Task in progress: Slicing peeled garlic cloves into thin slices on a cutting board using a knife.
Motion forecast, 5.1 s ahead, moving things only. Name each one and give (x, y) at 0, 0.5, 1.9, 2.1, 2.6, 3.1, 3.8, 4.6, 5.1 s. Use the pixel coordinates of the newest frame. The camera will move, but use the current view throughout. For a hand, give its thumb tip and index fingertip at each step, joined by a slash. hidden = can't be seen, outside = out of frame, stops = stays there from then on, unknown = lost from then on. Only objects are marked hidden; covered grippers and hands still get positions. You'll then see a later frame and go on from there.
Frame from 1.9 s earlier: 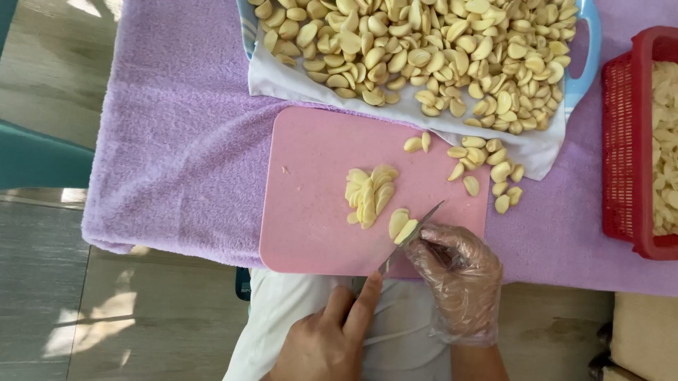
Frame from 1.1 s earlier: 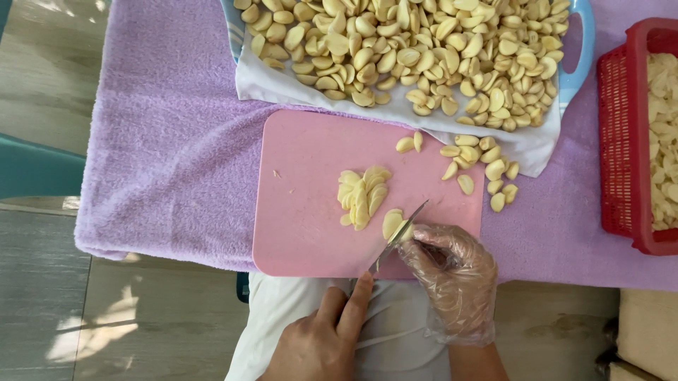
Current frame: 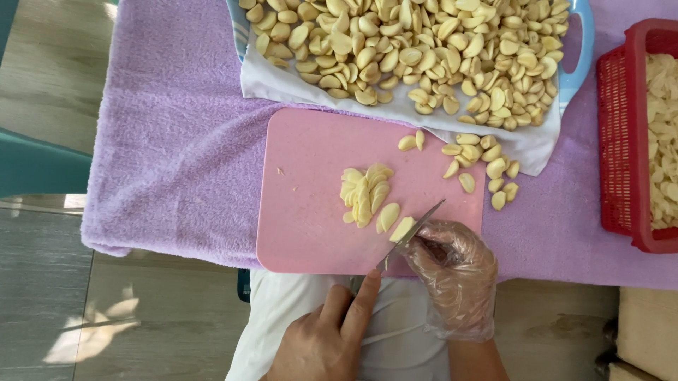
small kitchen knife: (398, 246) (398, 246) (394, 238) (393, 238) (387, 241) stops
left hand: (337, 318)/(371, 271) (337, 314)/(370, 271) (332, 314)/(365, 264) (333, 314)/(365, 264) (331, 314)/(361, 266) (327, 313)/(358, 265) (329, 312)/(360, 262) (344, 310)/(358, 268) (351, 311)/(361, 270)

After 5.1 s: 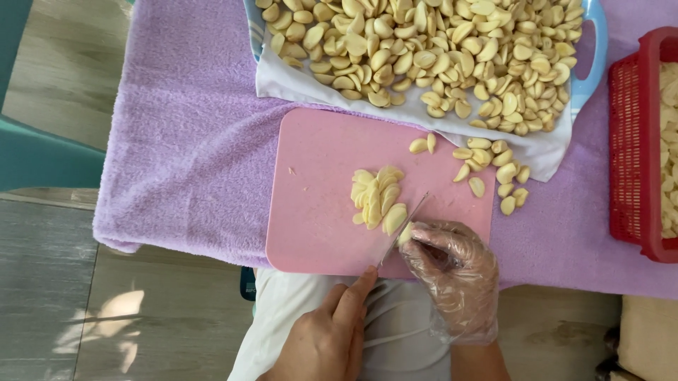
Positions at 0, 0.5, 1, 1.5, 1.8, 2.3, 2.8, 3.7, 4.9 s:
left hand: (357, 313)/(369, 271) (349, 319)/(366, 277) (331, 321)/(365, 274) (336, 323)/(364, 274) (330, 324)/(361, 273) (338, 321)/(360, 275) (333, 318)/(363, 273) (328, 325)/(359, 276) (334, 313)/(366, 267)

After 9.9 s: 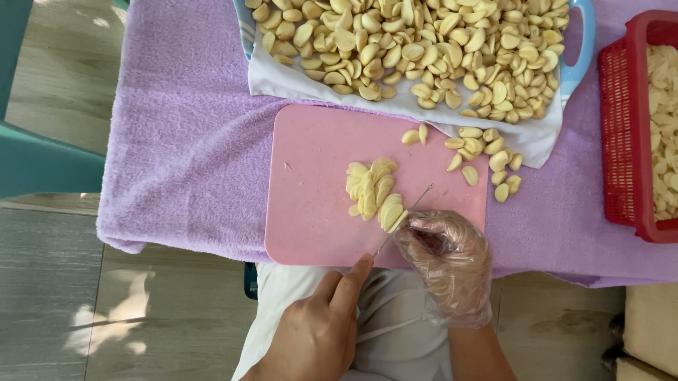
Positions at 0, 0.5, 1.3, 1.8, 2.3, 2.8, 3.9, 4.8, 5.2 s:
left hand: (344, 304)/(364, 259) (344, 303)/(363, 259) (323, 318)/(354, 266) (338, 302)/(363, 260) (341, 307)/(362, 261) (340, 303)/(354, 260) (345, 306)/(358, 266) stops

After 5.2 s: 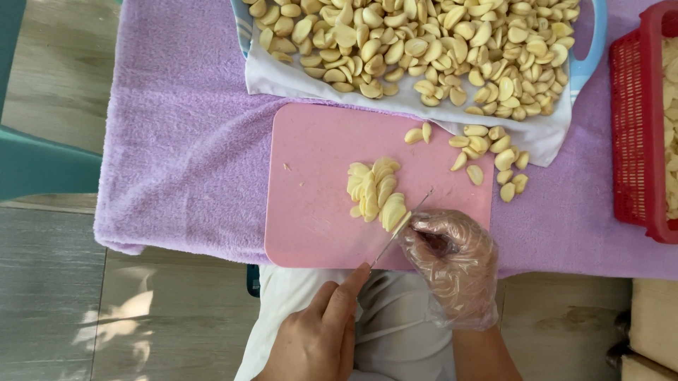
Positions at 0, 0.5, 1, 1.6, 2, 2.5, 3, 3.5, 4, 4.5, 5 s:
small kitchen knife: (388, 242) (390, 237) (388, 239) (395, 227) (388, 233) (390, 222) (375, 237) (371, 233) (379, 245) (393, 241) (396, 246)
large peeled garlic clove: (403, 223) (403, 222) (402, 223) (402, 222) (402, 219) (405, 219) (432, 157) (415, 128) stops
small peeled garlic clove: hidden hidden hidden hidden hidden hidden hidden hidden (542, 143) (467, 213) (444, 216)
left hand: (348, 307)/(362, 268) (347, 306)/(364, 264) (348, 308)/(363, 264) (356, 293)/(370, 251) (349, 300)/(366, 256) (348, 281)/(366, 242) (338, 275)/(356, 248) (333, 274)/(349, 245) (342, 282)/(360, 253) (357, 303)/(369, 258) (362, 305)/(375, 265)
right hand: (408, 232)/(414, 224) (407, 232)/(415, 225) (408, 234)/(414, 223) (408, 233)/(412, 224) (406, 230)/(412, 223) (409, 231)/(421, 223) (447, 155)/(453, 157) (558, 126)/(563, 114) (532, 139)/(547, 134) (465, 229)/(477, 198) (449, 219)/(447, 206)

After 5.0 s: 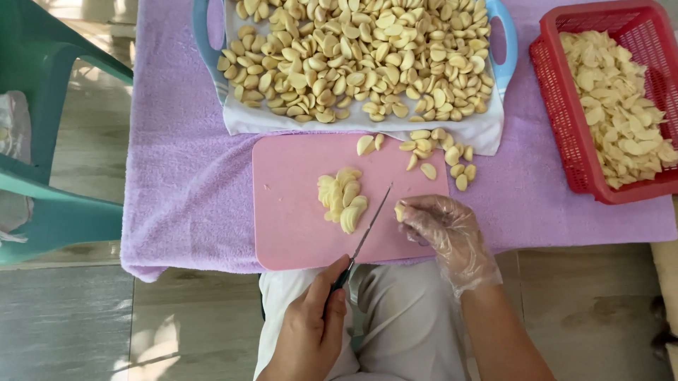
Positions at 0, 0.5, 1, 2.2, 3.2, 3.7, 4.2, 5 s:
small kitchen knife: (361, 241) (356, 240) (356, 243) (359, 238) (359, 240) (360, 242) (365, 227) (362, 241)
small peeled garlic clove: (400, 212) (386, 209) (388, 210) (373, 213) (370, 214) (370, 215) (368, 215) (371, 220)
left hand: (338, 295)/(345, 260) (337, 291)/(341, 255) (335, 294)/(339, 259) (332, 303)/(341, 261) (330, 302)/(340, 265) (326, 309)/(342, 267) (339, 299)/(350, 251) (325, 308)/(344, 265)
right hand: (404, 213)/(402, 203) (385, 214)/(389, 204) (397, 216)/(395, 198) (376, 221)/(382, 213) stops

